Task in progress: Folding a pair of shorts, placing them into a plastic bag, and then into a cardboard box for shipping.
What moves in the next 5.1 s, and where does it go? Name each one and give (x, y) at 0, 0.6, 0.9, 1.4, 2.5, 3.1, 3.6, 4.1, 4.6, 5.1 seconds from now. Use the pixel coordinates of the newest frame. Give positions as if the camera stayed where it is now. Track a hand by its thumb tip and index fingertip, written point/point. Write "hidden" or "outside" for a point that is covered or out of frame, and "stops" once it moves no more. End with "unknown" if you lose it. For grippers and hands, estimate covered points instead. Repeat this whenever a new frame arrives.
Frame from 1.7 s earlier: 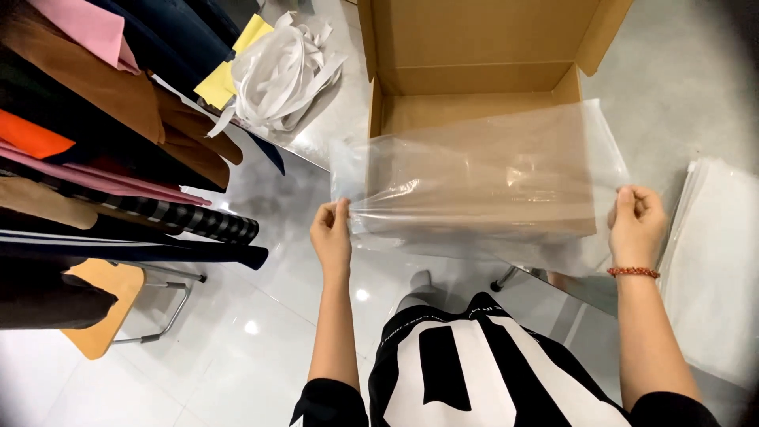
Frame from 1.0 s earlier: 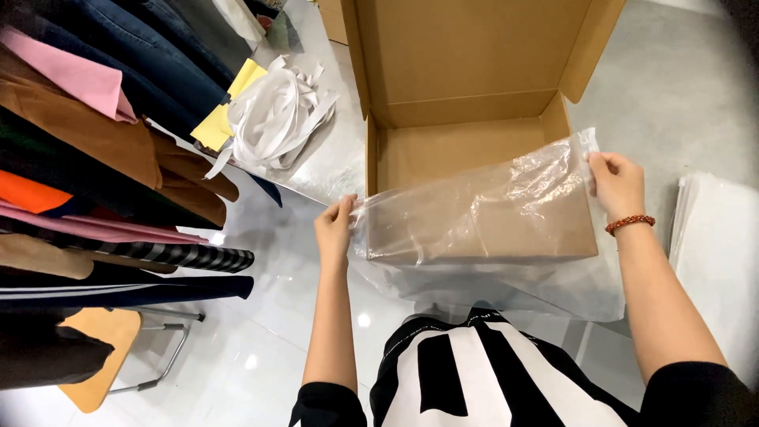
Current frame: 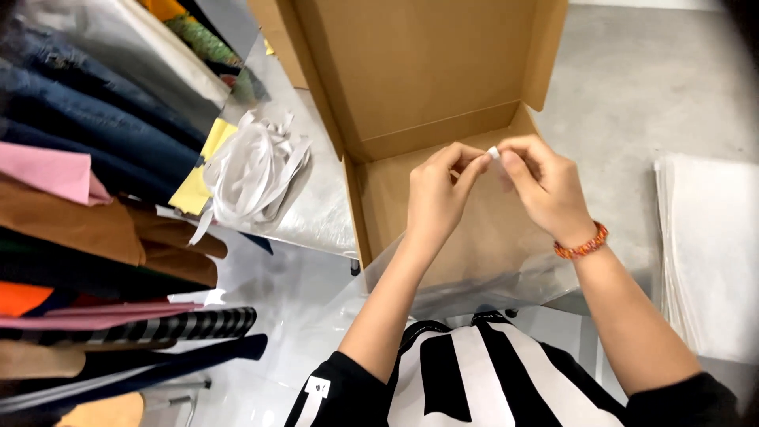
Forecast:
clear plastic zip bag: (474, 255) (474, 263) (483, 254) (465, 217) (496, 244) (525, 228) (535, 163) (524, 207) (538, 218) outside
left hand: (490, 159)/(487, 161) (486, 158)/(487, 163) (487, 148)/(487, 156) (396, 105)/(399, 111) (425, 223)/(432, 223) (414, 156)/(409, 160) (424, 131)/(408, 70) (427, 223)/(425, 217) (429, 213)/(432, 211) (656, 194)/(619, 169)
right hand: (502, 153)/(492, 153) (488, 142)/(486, 158) (492, 141)/(495, 157) (578, 183)/(584, 188) (567, 311)/(562, 296) (705, 204)/(698, 208) (660, 134)/(688, 78) (605, 177)/(608, 169) (616, 258)/(614, 256) (744, 363)/(732, 369)

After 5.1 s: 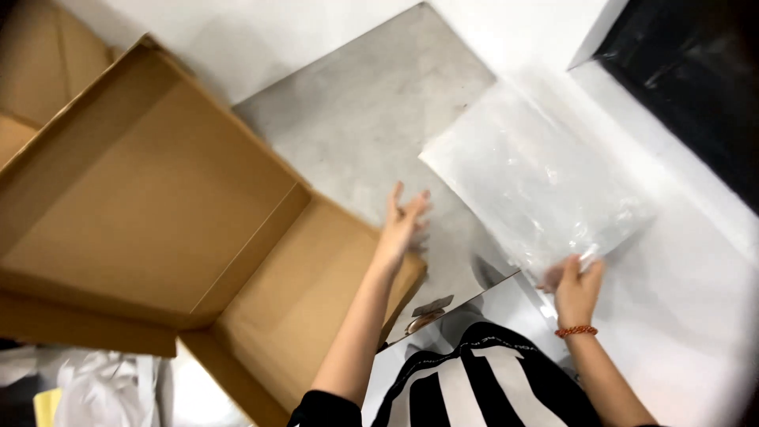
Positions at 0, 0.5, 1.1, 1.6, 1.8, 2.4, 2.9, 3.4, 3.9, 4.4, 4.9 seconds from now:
clear plastic zip bag: (540, 184) (526, 180) (537, 167) (528, 172) (520, 177) (524, 172) (525, 169) (525, 172) (525, 165) (510, 176) (510, 176)
left hand: (424, 199)/(398, 187) (478, 211)/(457, 199) (475, 184)/(447, 163) (517, 179)/(518, 139) (559, 170)/(562, 145) (531, 139)/(532, 116) (500, 146)/(504, 122) (551, 171)/(544, 141) (568, 241)/(544, 184) (464, 212)/(432, 193) (262, 399)/(227, 406)
right hand: (570, 255)/(570, 261) (551, 246)/(545, 253) (553, 177)/(553, 165) (526, 174)/(525, 150) (526, 184)/(526, 159) (528, 177)/(528, 155) (534, 193)/(543, 164) (537, 205)/(545, 169) (537, 195)/(546, 160) (528, 183)/(530, 145) (278, 145)/(281, 108)

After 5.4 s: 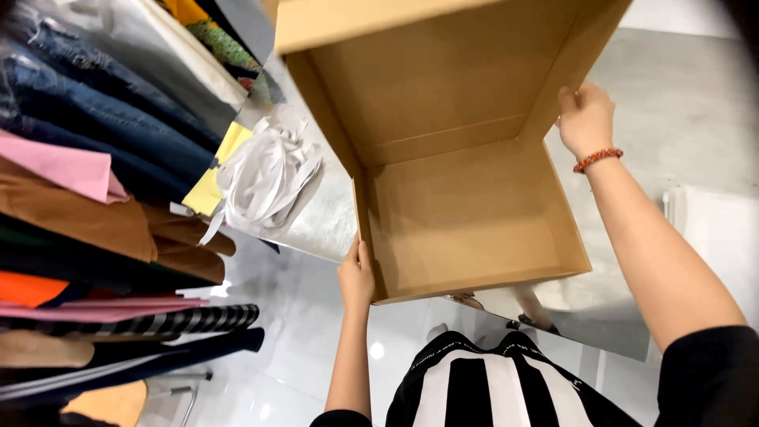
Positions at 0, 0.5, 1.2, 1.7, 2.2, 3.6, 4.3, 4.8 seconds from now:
brown cardboard mailer box: (451, 154) (488, 198) (475, 217) (534, 199) (507, 199) (519, 206) (631, 219) outside
left hand: (359, 246)/(359, 229) (370, 215)/(374, 206) (382, 240)/(367, 219) (307, 186)/(330, 142) (304, 175)/(326, 136) (313, 173)/(335, 119) (452, 160)/(455, 137) outside
right hand: (568, 92)/(563, 106) (622, 243)/(668, 173) (585, 298)/(585, 265) outside outside outside/(736, 213) outside outside

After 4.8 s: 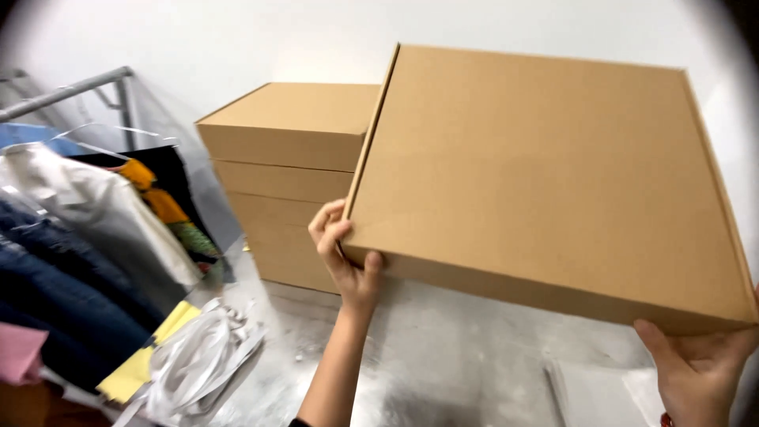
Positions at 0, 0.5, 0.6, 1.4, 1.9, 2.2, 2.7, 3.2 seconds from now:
brown cardboard mailer box: (540, 190) (322, 128) (306, 119) (302, 101) hidden hidden hidden hidden
left hand: (371, 257)/(347, 224) (192, 167)/(143, 149) (196, 147)/(149, 126) (296, 170)/(277, 143) (314, 336)/(306, 316) (316, 358)/(314, 340) (316, 357)/(314, 338) (315, 374)/(315, 349)
right hand: (644, 320)/(752, 290) (401, 214)/(432, 177) (377, 183)/(380, 149) (349, 172)/(364, 141) (352, 290)/(346, 263) (349, 368)/(353, 349) (350, 365)/(354, 348) (356, 401)/(360, 381)

